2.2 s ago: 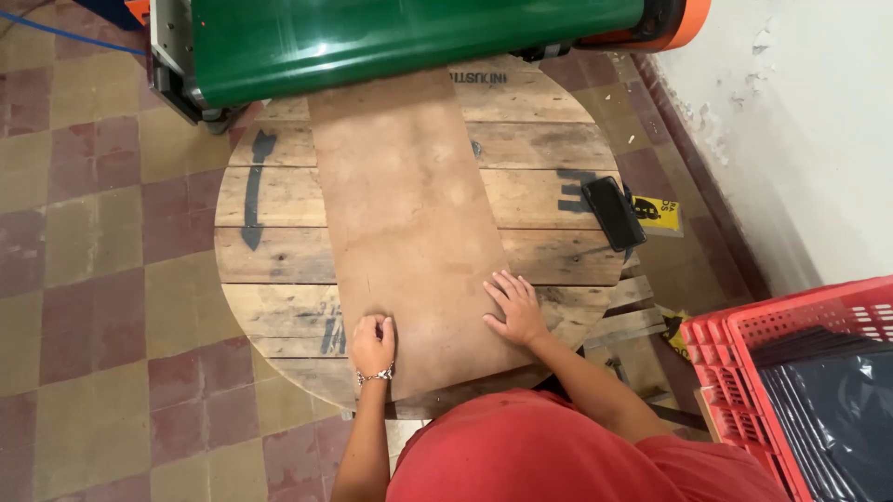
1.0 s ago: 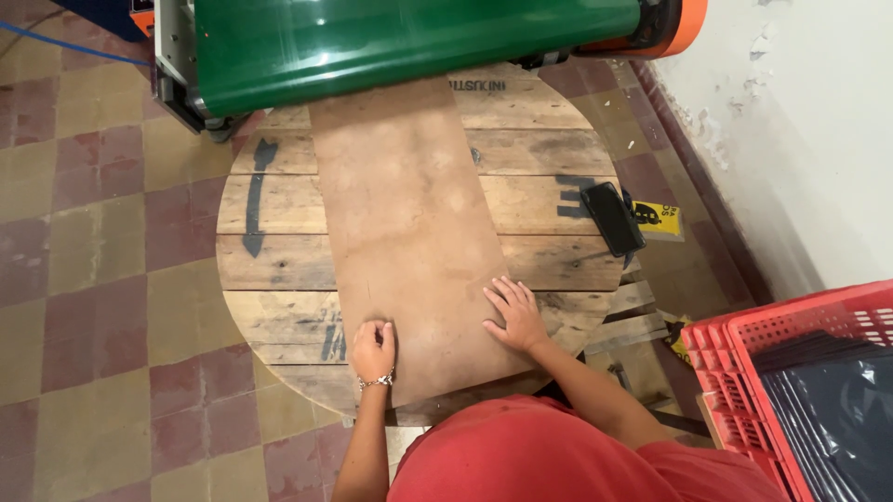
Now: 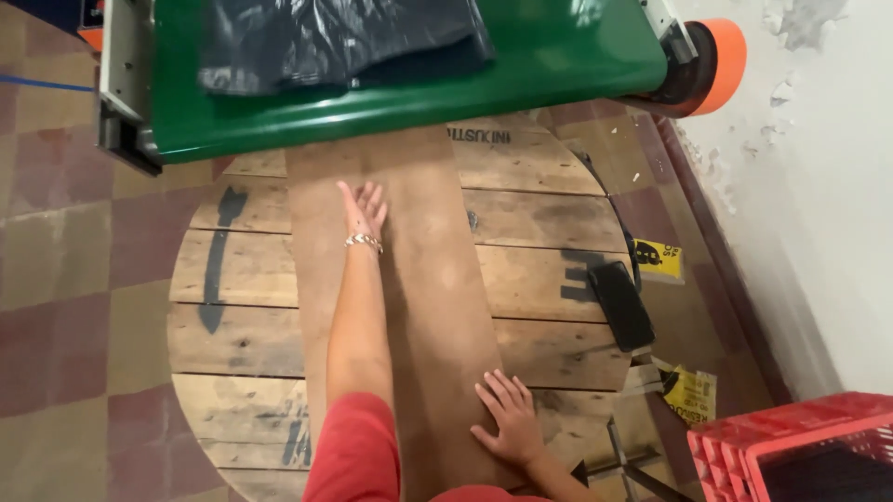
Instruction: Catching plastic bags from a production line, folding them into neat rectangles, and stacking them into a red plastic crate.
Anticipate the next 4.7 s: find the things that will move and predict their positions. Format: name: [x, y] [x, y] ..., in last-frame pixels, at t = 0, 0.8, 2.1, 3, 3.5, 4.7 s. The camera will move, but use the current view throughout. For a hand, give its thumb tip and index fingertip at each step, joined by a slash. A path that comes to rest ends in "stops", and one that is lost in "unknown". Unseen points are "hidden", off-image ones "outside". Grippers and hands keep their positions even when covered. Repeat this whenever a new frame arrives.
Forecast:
black plastic bag: [346, 35] [346, 313] [394, 337] [395, 342] [391, 322] [403, 370]
left hand: [337, 186]/[361, 182] [307, 452]/[295, 435] [260, 495]/outside [363, 386]/[333, 366] [399, 325]/[380, 298] [344, 320]/[324, 292]
right hand: [470, 424]/[476, 386] [521, 354]/[562, 323] [565, 405]/[573, 400] [525, 320]/[531, 295] [447, 211]/[441, 178] [421, 328]/[422, 283]

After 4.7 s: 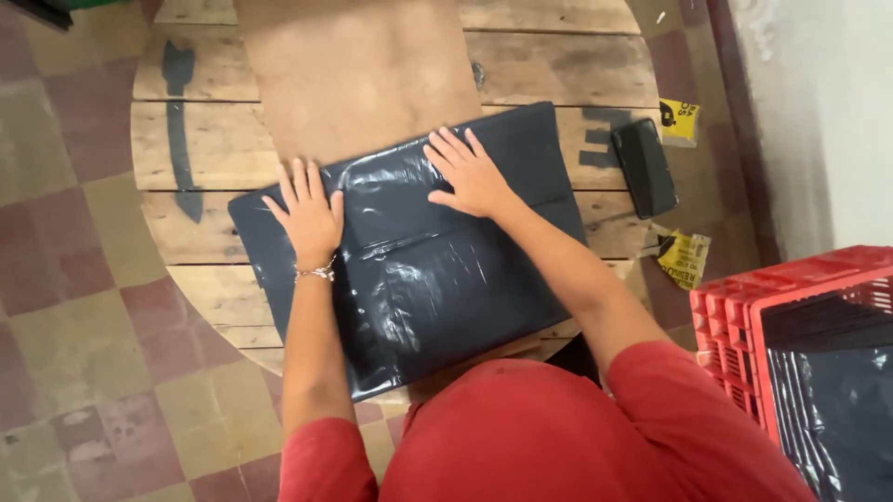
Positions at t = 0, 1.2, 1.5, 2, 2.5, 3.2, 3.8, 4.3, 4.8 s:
black plastic bag: [412, 244] [418, 282] [418, 299] [426, 291] [430, 288] [446, 319] [479, 280] [583, 366] outside
left hand: [340, 194]/[313, 163] [339, 365]/[318, 354] [428, 302]/[409, 269] [428, 272]/[415, 239] [368, 345]/[324, 309] [384, 263]/[406, 302] [407, 264]/[393, 273] [511, 305]/[489, 300] [769, 368]/[760, 327]
right hand: [426, 199]/[424, 148] [560, 274]/[561, 268] [416, 303]/[409, 266] [437, 258]/[433, 223] [508, 234]/[531, 197] [489, 303]/[481, 300] [482, 338]/[490, 329] [566, 332]/[589, 307] outside

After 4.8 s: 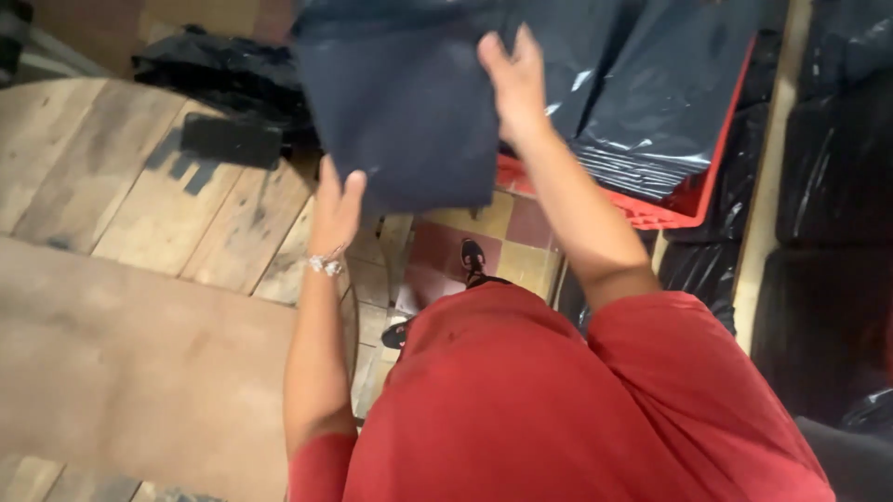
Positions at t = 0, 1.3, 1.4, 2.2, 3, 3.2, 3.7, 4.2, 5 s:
black plastic bag: [402, 105] [539, 14] [537, 14] [510, 54] [459, 149] stops
left hand: [356, 171]/[340, 147] [574, 71]/[527, 13] [571, 73]/[526, 16] [545, 172]/[520, 128] [226, 438]/[219, 436] [186, 453]/[185, 452] [187, 455]/[199, 456] stops
right hand: [484, 34]/[489, 28] outside outside [512, 11]/outside [242, 383]/[207, 375] [257, 391]/[217, 378] [236, 382]/[196, 370] stops

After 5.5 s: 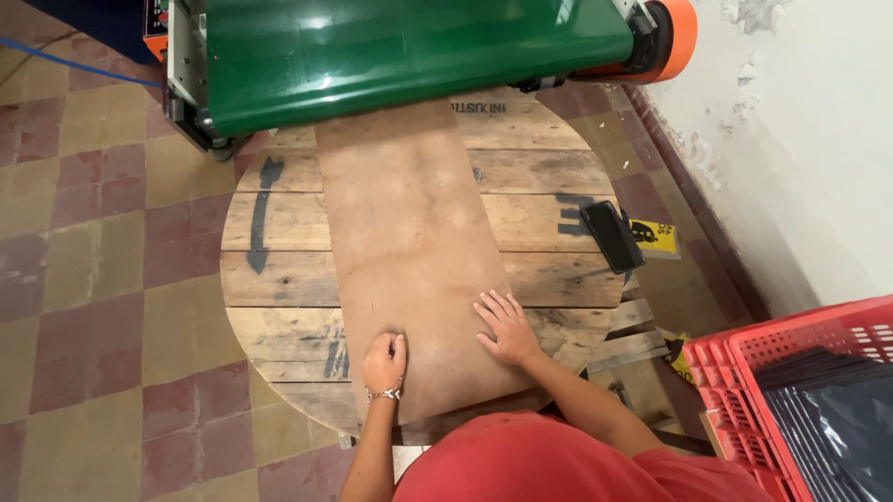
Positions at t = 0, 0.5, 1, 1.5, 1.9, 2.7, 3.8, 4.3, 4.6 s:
black plastic bag: hidden hidden hidden hidden hidden hidden [376, 77] [380, 286] [416, 300]
left hand: [400, 334]/[397, 345] [400, 334]/[398, 345] [399, 334]/[397, 345] [398, 334]/[397, 346] [399, 334]/[397, 345] [388, 223]/[389, 232] [364, 181]/[371, 178] [333, 340]/[342, 326] [261, 321]/[243, 330]
right hand: [475, 336]/[472, 304] [475, 337]/[473, 304] [474, 336]/[472, 304] [474, 337]/[472, 304] [473, 335]/[472, 303] [471, 336]/[470, 303] [476, 326]/[473, 294] [564, 273]/[580, 243] [607, 332]/[597, 318]

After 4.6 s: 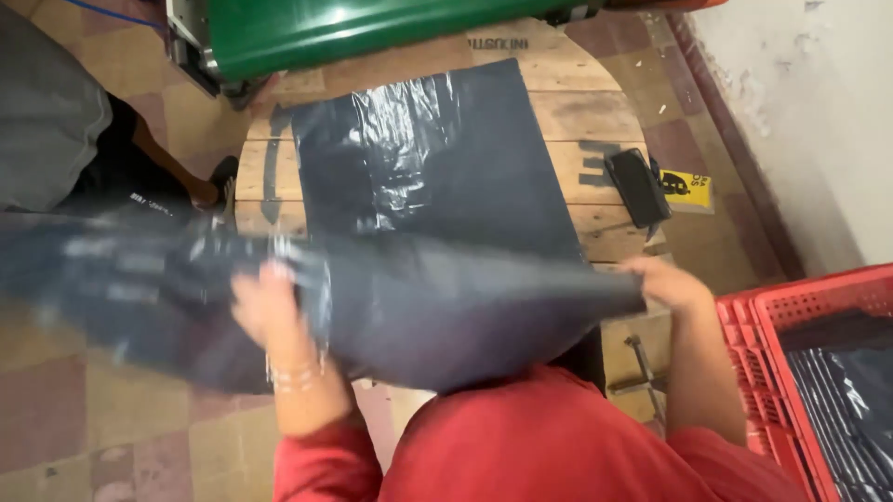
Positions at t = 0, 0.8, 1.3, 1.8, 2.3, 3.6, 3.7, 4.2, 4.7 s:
black plastic bag: [426, 251] [439, 224] [445, 238] [437, 241] [448, 240] [457, 281] [451, 269] [449, 256] [454, 266]
left hand: [271, 270]/[256, 277] [331, 355]/[333, 373] [394, 263]/[373, 250] [452, 214]/[434, 186] [415, 183]/[416, 177] [338, 227]/[330, 219] [325, 218]/[318, 216] [349, 332]/[350, 328] [445, 298]/[433, 268]
right hand: [625, 287]/[615, 272] [590, 272]/[598, 277] [578, 237]/[589, 228] [477, 129]/[474, 102] [492, 122]/[486, 108] [526, 178]/[524, 166] [527, 164]/[527, 156] [579, 264]/[576, 262] [450, 300]/[443, 267]

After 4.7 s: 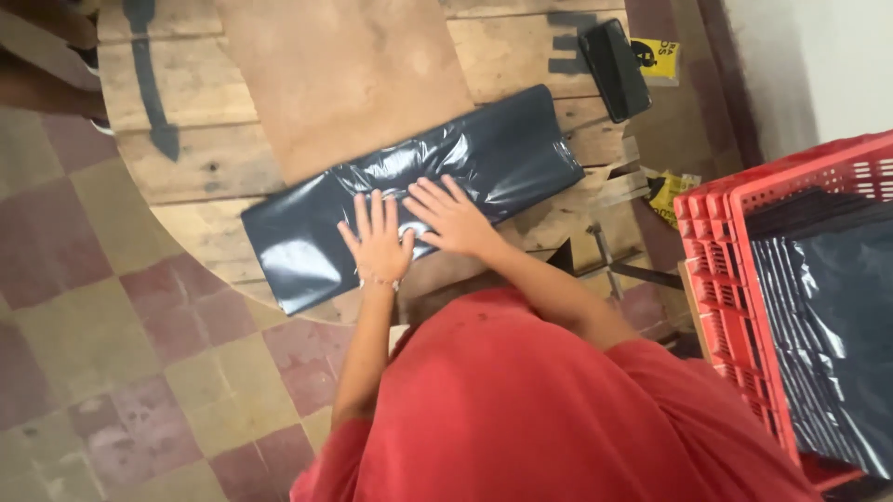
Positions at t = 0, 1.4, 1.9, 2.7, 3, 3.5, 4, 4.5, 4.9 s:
black plastic bag: [416, 195] [449, 209] [479, 186] [505, 191] [654, 256] outside outside outside outside
left hand: [410, 232]/[390, 199] [403, 312]/[399, 314] [384, 202]/[384, 202] [460, 153]/[444, 132] [579, 241]/[573, 234] [832, 256]/[835, 235] outside outside [856, 364]/outside
right hand: [416, 236]/[403, 199] [428, 310]/[402, 265] [490, 231]/[481, 233] [540, 283]/[542, 273] [621, 243]/[648, 215] outside outside outside outside

